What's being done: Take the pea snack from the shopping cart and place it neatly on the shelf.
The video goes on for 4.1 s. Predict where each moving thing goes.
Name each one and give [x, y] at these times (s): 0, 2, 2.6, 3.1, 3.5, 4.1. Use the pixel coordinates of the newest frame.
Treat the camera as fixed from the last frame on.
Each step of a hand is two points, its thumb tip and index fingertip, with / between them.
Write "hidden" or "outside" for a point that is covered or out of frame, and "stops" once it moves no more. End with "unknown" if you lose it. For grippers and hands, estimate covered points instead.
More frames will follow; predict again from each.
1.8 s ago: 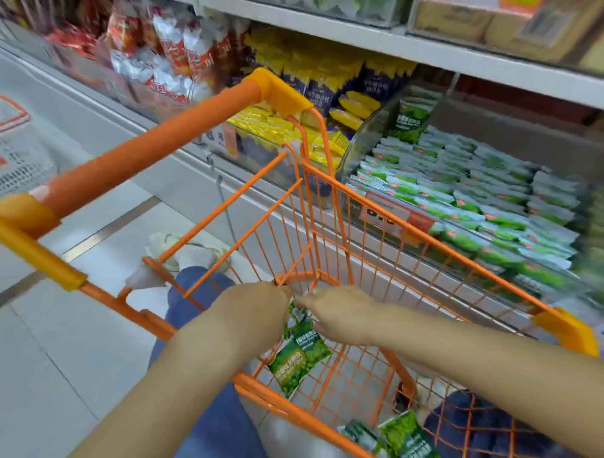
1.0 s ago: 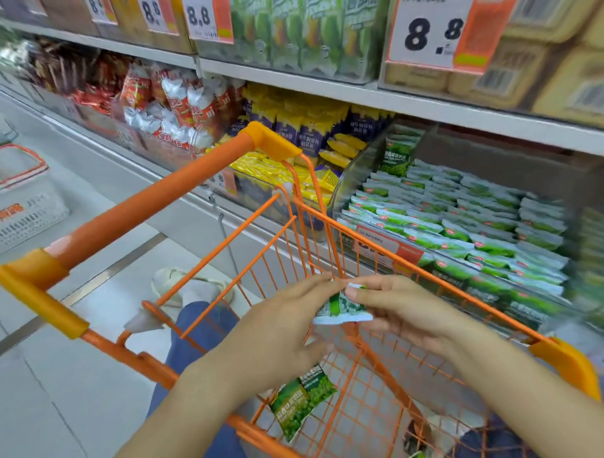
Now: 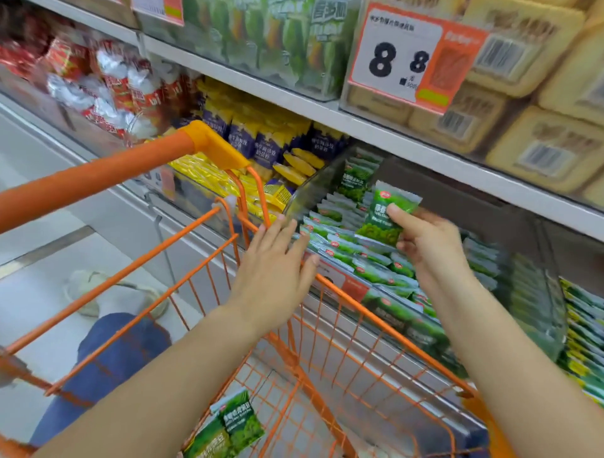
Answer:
green pea snack packet: [387, 213] [348, 185] [348, 185] [348, 185] [348, 185] hidden
light green garlic pea packet: hidden outside [299, 309] [345, 293] [365, 201] [343, 187]
left hand: [320, 250]/[310, 224] [248, 397]/[233, 378] [272, 306]/[276, 294] [332, 245]/[331, 248] [307, 258]/[306, 226] [300, 251]/[308, 224]
right hand: [385, 206]/[396, 209] outside [316, 316]/[320, 318] [332, 278]/[346, 298] [366, 194]/[376, 194] [347, 185]/[350, 199]

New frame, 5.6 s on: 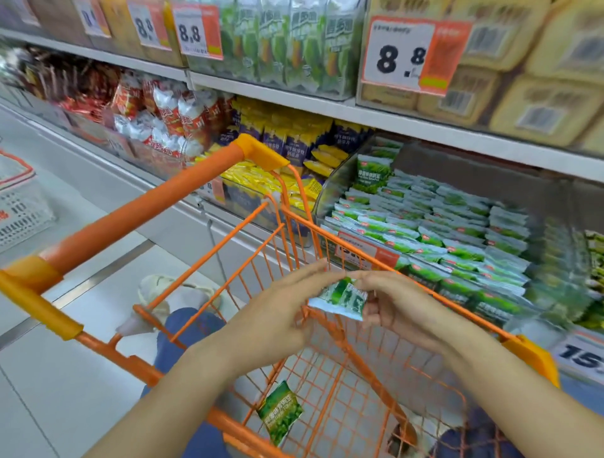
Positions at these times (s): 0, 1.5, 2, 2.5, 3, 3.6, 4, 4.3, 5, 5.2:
dark green pea snack packet: [341, 298] [368, 173] [369, 172] [369, 172] [369, 172] [369, 172] [369, 172] [369, 172] hidden hidden
dark green pea snack packet: outside outside outside outside outside [353, 263] [375, 227] [381, 188] [362, 183] [361, 183]
left hand: [310, 315]/[355, 271] [342, 233]/[341, 231] [339, 217]/[342, 200] [296, 359]/[290, 343] [301, 346]/[297, 327] [335, 237]/[344, 242] [347, 231]/[346, 238] [340, 246]/[333, 214] [339, 245]/[333, 215] [334, 257]/[334, 238]
right hand: [345, 286]/[331, 284] [364, 171]/[377, 179] [389, 172]/[390, 169] [362, 452]/[329, 443] outside/[355, 436] [361, 268]/[365, 252] [382, 238]/[382, 242] [388, 183]/[392, 184] [371, 178]/[386, 172] [345, 223]/[343, 224]

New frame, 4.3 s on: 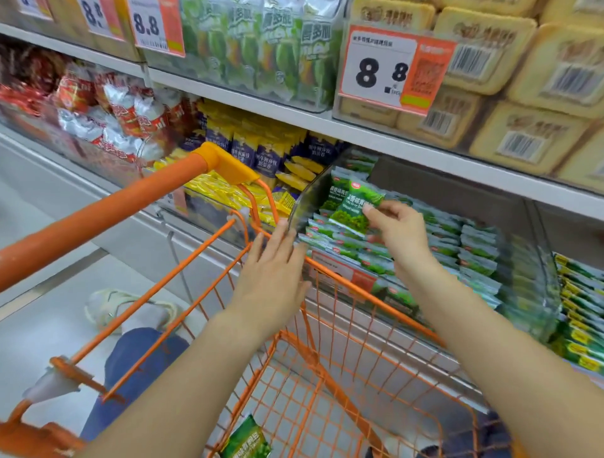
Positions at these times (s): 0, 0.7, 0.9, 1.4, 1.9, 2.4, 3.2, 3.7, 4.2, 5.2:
dark green pea snack packet: [357, 207] [336, 199] stops
yellow-green pea snack packet: [245, 442] [245, 442] [245, 442] [248, 448] outside [403, 361] outside [527, 322] [519, 329] [517, 324]
left hand: [313, 270]/[306, 234] [312, 268]/[306, 235] [307, 285]/[307, 261] [252, 377]/[246, 355] [262, 383]/[259, 359] [432, 360]/[432, 352] [587, 299]/[542, 266] [557, 314]/[503, 276] [563, 315]/[505, 284] [561, 314]/[506, 290]
right hand: [364, 203]/[368, 202] [346, 194]/[361, 189] [319, 248]/[317, 248] [250, 442]/[284, 442] outside [422, 385]/[445, 387] outside [539, 315]/[551, 302] [520, 324]/[524, 302] [517, 332]/[525, 296]

